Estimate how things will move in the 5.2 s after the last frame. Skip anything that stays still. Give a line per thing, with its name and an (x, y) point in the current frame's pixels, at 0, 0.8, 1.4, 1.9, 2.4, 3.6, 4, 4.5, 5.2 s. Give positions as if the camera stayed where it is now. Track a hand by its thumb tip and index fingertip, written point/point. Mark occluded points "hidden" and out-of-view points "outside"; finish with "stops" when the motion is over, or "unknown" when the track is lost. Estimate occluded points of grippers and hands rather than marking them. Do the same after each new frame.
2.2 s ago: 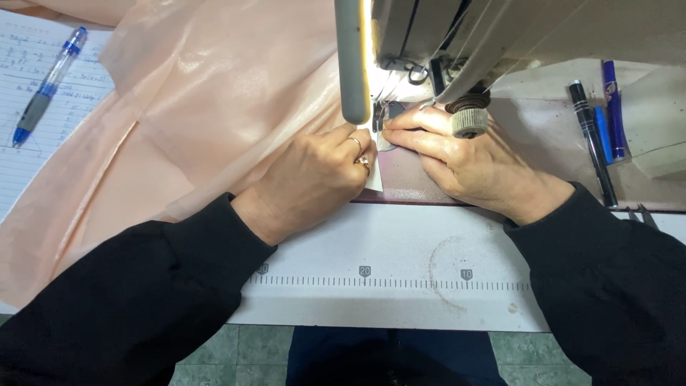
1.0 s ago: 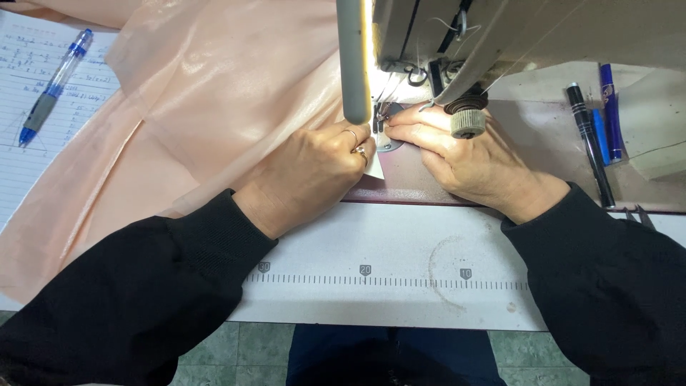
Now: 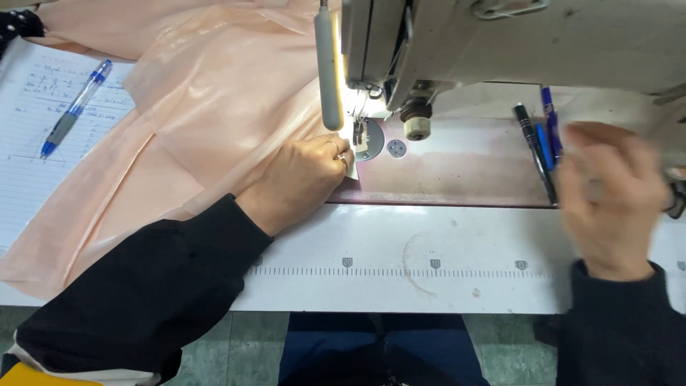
peach satin fabric piece: (193, 134) (191, 140) (191, 148) (184, 144) (185, 147) (203, 141) (205, 141) (239, 132) (239, 132)
white card strip: (350, 161) (348, 151) (347, 155) (344, 153) (343, 150) (346, 148) (350, 146) (432, 209) (494, 207)
sewing machine reverse lever: hidden outside (663, 184) (680, 172) stops
left hand: (348, 153)/(329, 168) (344, 152)/(333, 163) (349, 155)/(331, 170) (348, 164)/(332, 170) (347, 170)/(345, 161) (348, 168)/(352, 154) (345, 161)/(352, 160) (405, 243)/(437, 228) (469, 234)/(497, 204)
right hand: (575, 154)/(566, 139) (681, 192)/outside (662, 198)/(653, 180) outside outside outside outside outside outside

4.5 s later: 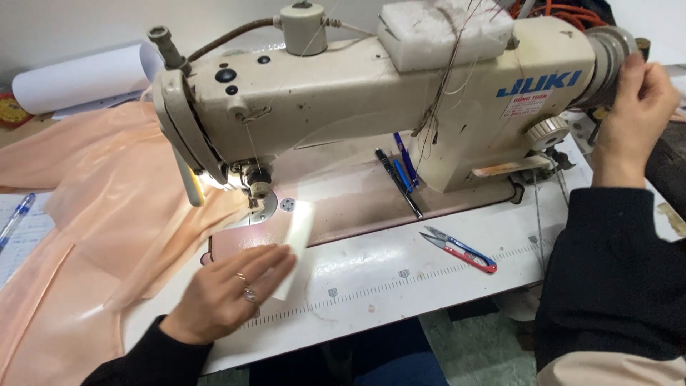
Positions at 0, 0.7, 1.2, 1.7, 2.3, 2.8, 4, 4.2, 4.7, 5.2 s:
peach satin fabric piece: (102, 236) (102, 236) (97, 236) (87, 239) (91, 244) (98, 264) (84, 310) (84, 307) (80, 296) (54, 289)
white card strip: (295, 247) (364, 231) (355, 225) stops
red and blue thread snips: (460, 250) (460, 250) (460, 250) (460, 250) (460, 250) (454, 236) (252, 274) (239, 276) (281, 261) (309, 243)
left hand: (271, 279)/(294, 261) (344, 259)/(360, 229) (233, 238)/(226, 218) (238, 226)/(239, 213) (236, 219)/(241, 202) (232, 274)/(240, 255) (238, 277)/(241, 272) (236, 279)/(239, 274) (200, 270)/(199, 270) (152, 250)/(155, 258)
right hand: (633, 53)/(631, 94) (641, 50)/(628, 94) (636, 46)/(635, 88) (637, 57)/(622, 90) (618, 33)/(608, 51) (462, 249)/(450, 232) (258, 255)/(277, 287) (247, 256)/(271, 288) (283, 262)/(293, 256) (261, 240)/(248, 224)

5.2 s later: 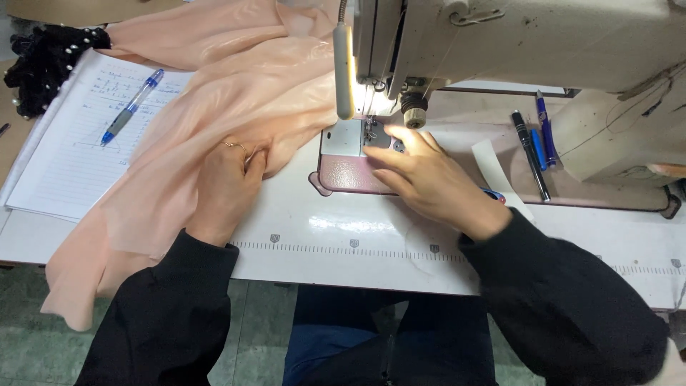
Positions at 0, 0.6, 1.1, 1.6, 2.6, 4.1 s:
peach satin fabric piece: (193, 161) (202, 153) (200, 154) (204, 157) (199, 149) (205, 151)
left hand: (265, 152)/(263, 162) (276, 159)/(278, 159) (278, 165)/(278, 162) stops
right hand: (380, 172)/(366, 152) (366, 204)/(350, 187) (377, 150)/(376, 148) (392, 150)/(382, 150) (475, 112)/(479, 121) (372, 153)/(375, 142)

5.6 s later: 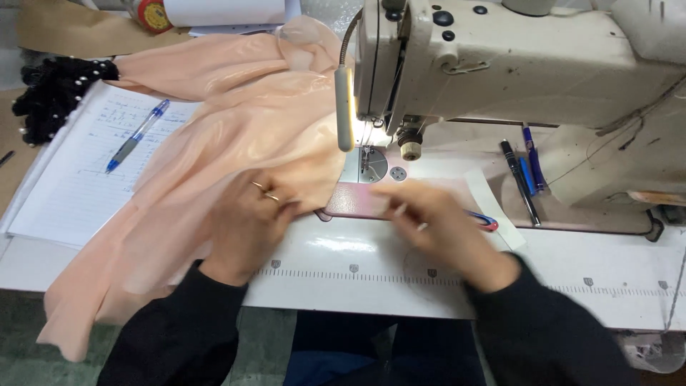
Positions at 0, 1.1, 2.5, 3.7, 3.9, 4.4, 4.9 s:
peach satin fabric piece: (209, 182) (329, 243) (399, 293) (388, 291) (389, 290) (392, 288) (395, 287)
red and blue thread snips: (477, 220) hidden (459, 198) (411, 192) (422, 202) (431, 198) (440, 200)
left hand: (297, 206)/(288, 199) (306, 277)/(307, 266) (384, 212)/(386, 211) (381, 201)/(398, 172) (379, 202)/(400, 172) (382, 204)/(405, 170) (386, 203)/(408, 166)
right hand: (391, 214)/(370, 189) (419, 199)/(401, 197) (472, 203)/(458, 196) (395, 192)/(406, 189) (402, 201)/(405, 199) (407, 200)/(420, 205) (415, 201)/(424, 208)

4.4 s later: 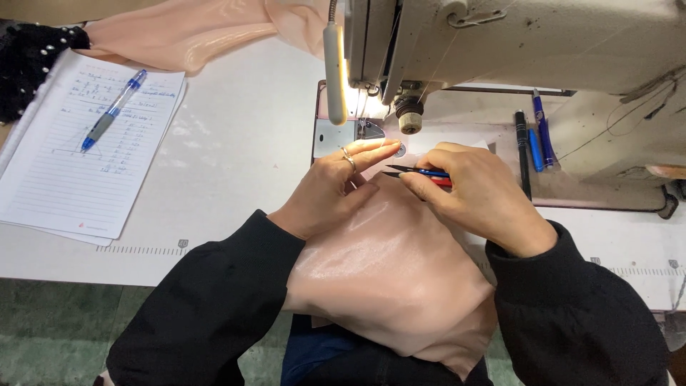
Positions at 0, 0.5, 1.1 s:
red and blue thread snips: (429, 176) (438, 178) (443, 181)
right hand: (403, 178)/(418, 183) (412, 179)/(421, 187) (421, 183)/(425, 189)

